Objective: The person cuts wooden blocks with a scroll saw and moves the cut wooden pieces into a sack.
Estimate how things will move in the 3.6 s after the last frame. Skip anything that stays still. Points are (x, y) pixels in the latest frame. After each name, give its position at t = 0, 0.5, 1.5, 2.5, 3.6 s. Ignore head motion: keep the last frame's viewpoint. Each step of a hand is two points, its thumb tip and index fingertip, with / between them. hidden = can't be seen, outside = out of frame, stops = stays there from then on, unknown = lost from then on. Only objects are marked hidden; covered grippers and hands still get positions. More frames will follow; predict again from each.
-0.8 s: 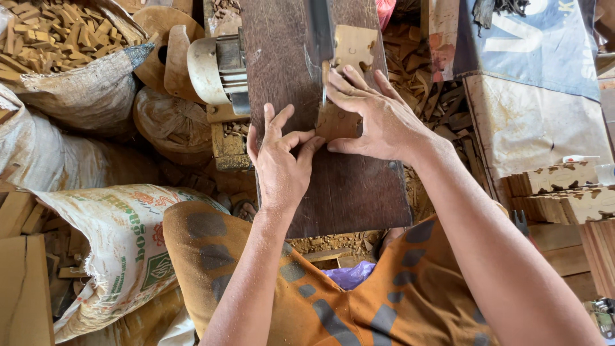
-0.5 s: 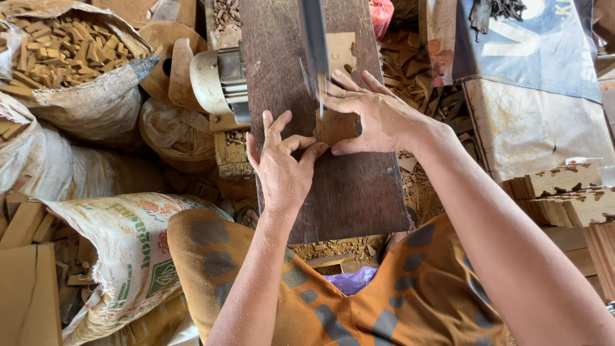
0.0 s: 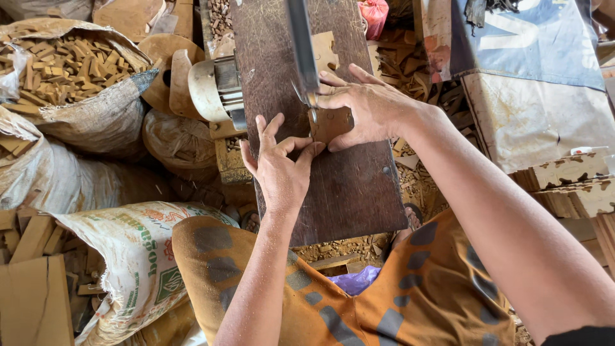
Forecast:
patterned wooden block: (327, 88) (323, 86) (310, 87) (283, 98) (269, 108)
left hand: (321, 143)/(313, 144) (320, 142)/(313, 142) (310, 104)/(271, 68) (314, 117)/(301, 81) (306, 113)/(289, 91)
right hand: (326, 154)/(305, 101) (328, 149)/(305, 94) (312, 140)/(348, 101) (314, 141)/(317, 83) (315, 132)/(312, 87)

